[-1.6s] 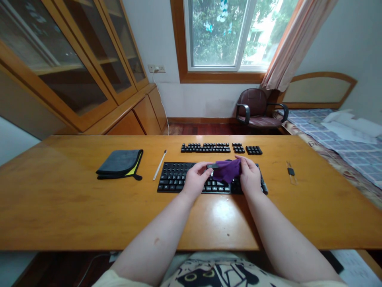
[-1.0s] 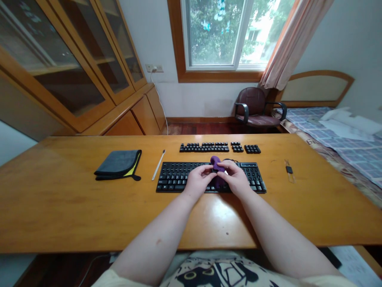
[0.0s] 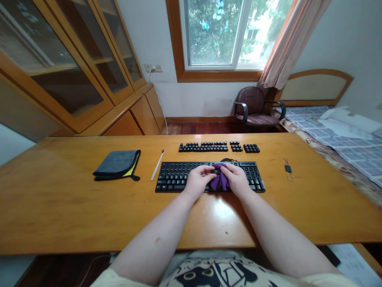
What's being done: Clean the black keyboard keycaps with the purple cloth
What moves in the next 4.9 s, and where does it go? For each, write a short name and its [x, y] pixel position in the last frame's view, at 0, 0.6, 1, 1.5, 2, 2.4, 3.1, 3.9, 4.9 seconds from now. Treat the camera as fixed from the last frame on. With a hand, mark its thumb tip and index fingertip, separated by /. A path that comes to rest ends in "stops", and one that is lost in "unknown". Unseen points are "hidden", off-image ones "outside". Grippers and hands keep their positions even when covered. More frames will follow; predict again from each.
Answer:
left hand: [216, 175]/[214, 169] [213, 176]/[214, 163] [213, 178]/[217, 162] [213, 173]/[216, 167] [211, 169]/[210, 163] [213, 170]/[210, 161] [216, 175]/[211, 164] [216, 178]/[216, 165] [213, 172]/[211, 165]
right hand: [221, 167]/[216, 166] [216, 173]/[214, 168] [216, 172]/[215, 169] [224, 164]/[223, 163] [224, 164]/[219, 161] [218, 169]/[218, 167] [216, 173]/[214, 168] [219, 169]/[218, 165] [218, 172]/[217, 164]

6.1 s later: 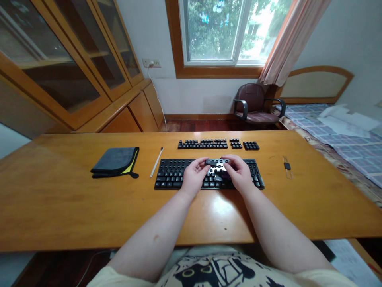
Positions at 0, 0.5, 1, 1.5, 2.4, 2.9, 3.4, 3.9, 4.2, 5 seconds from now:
black keyboard: [209, 175] [209, 175] [209, 175] [209, 175] [207, 174] [195, 174] [190, 174] [188, 174] stops
long black keycap: [211, 163] [216, 168] [218, 173] [218, 175] [221, 175] hidden hidden hidden hidden hidden
small black keycap: hidden hidden hidden hidden hidden hidden hidden [247, 149] [247, 149] [223, 163]
left hand: [210, 167]/[208, 159] [211, 172]/[215, 166] [213, 175]/[217, 169] [215, 177]/[220, 173] [220, 192]/[222, 173] [211, 188]/[211, 171] [208, 185]/[208, 174] [217, 187]/[215, 172] [218, 189]/[215, 174] [214, 172]/[215, 163]
right hand: [225, 165]/[222, 159] [223, 167]/[219, 165] [223, 173]/[221, 171] [224, 175]/[222, 175] [235, 164]/[234, 163] [251, 150]/[251, 145] [250, 151]/[250, 146] [248, 151]/[247, 148] [247, 151]/[247, 149] [226, 166]/[224, 164]

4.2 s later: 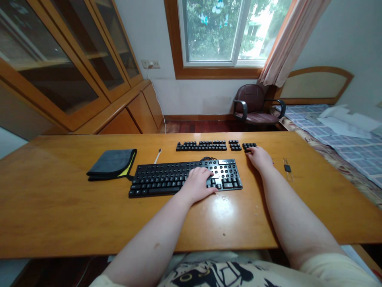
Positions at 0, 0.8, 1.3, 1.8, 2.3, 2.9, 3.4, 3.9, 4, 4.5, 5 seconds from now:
small black keycap: [247, 151] [222, 166] [216, 174] [214, 172] [213, 175] [215, 172] [215, 175] [214, 172] [215, 172] [214, 171] [216, 174]
left hand: [218, 191]/[214, 177] [213, 175]/[215, 165] [217, 176]/[216, 171] [214, 173]/[211, 170] [214, 176]/[212, 171] [216, 175]/[214, 168] [217, 177]/[213, 173] [217, 177]/[214, 170] [215, 174]/[215, 167] [215, 174]/[214, 168] [214, 176]/[215, 171]
right hand: [247, 153]/[247, 150] [225, 168]/[224, 167] [221, 179]/[219, 174] [222, 174]/[221, 166] [216, 177]/[216, 175] [223, 169]/[222, 164] [219, 175]/[215, 172] [223, 171]/[217, 169] [223, 170]/[217, 166] [220, 173]/[217, 169] [219, 175]/[218, 173]

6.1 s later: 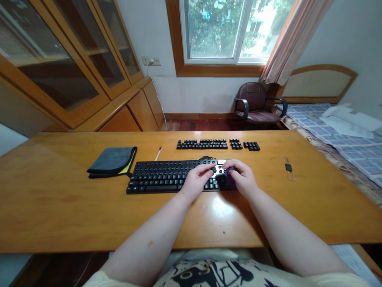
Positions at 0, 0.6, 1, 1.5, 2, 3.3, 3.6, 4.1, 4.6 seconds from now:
purple cloth: [230, 179] [242, 184] [242, 185] hidden hidden hidden hidden hidden hidden
small black keycap: [214, 169] [224, 169] [224, 171] [222, 174] [221, 177] hidden hidden hidden hidden
small black keycap: hidden hidden hidden hidden hidden [251, 149] [249, 150] [244, 150] [217, 171]
left hand: [214, 172]/[216, 166] [215, 176]/[216, 168] [219, 185]/[219, 172] [220, 193]/[219, 171] [219, 193]/[220, 172] [219, 192]/[218, 171] [219, 191]/[219, 171] [220, 185]/[219, 168] [216, 175]/[216, 169]
right hand: [229, 170]/[224, 170] [225, 170]/[224, 167] [226, 171]/[224, 168] [224, 174]/[222, 173] [224, 176]/[223, 180] [253, 154]/[255, 147] [248, 153]/[252, 147] [244, 152]/[243, 149] [220, 176]/[216, 174]

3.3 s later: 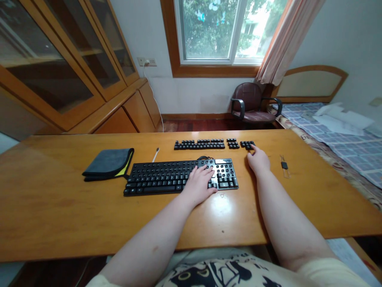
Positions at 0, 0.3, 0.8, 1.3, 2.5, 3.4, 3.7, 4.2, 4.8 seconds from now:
purple cloth: hidden hidden hidden hidden [220, 176] [217, 176] [215, 178] [215, 180] [216, 183]
small black keycap: [248, 148] [246, 150] [241, 149] [215, 171] [215, 173] [213, 171] [214, 171] [215, 174] [215, 175]
left hand: [217, 191]/[216, 171] [217, 190]/[216, 171] [218, 184]/[216, 168] [214, 175]/[214, 169] [215, 178]/[215, 172] [211, 173]/[213, 168] [212, 175]/[215, 168] [215, 178]/[211, 175] [216, 178]/[212, 175]
right hand: [250, 153]/[252, 146] [245, 153]/[249, 146] [241, 152]/[240, 148] [218, 176]/[214, 174] [221, 170]/[216, 162] [221, 171]/[220, 173] [217, 175]/[218, 169] [216, 179]/[214, 171] [217, 177]/[216, 174]

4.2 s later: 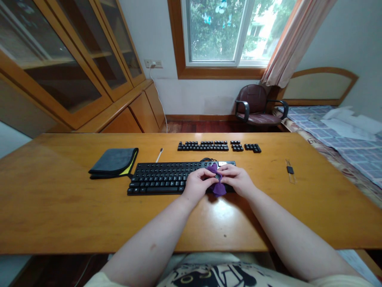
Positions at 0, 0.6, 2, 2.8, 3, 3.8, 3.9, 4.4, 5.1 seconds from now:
purple cloth: [218, 183] [220, 186] [220, 180] [220, 181] [220, 181] [222, 181] [221, 182] [222, 190] [223, 174]
right hand: [219, 181]/[218, 173] [220, 179]/[219, 176] [222, 175]/[220, 170] [221, 177]/[222, 176] [222, 175]/[221, 174] [223, 171]/[220, 170] [219, 176]/[217, 171] [215, 179]/[217, 178] [228, 165]/[226, 167]

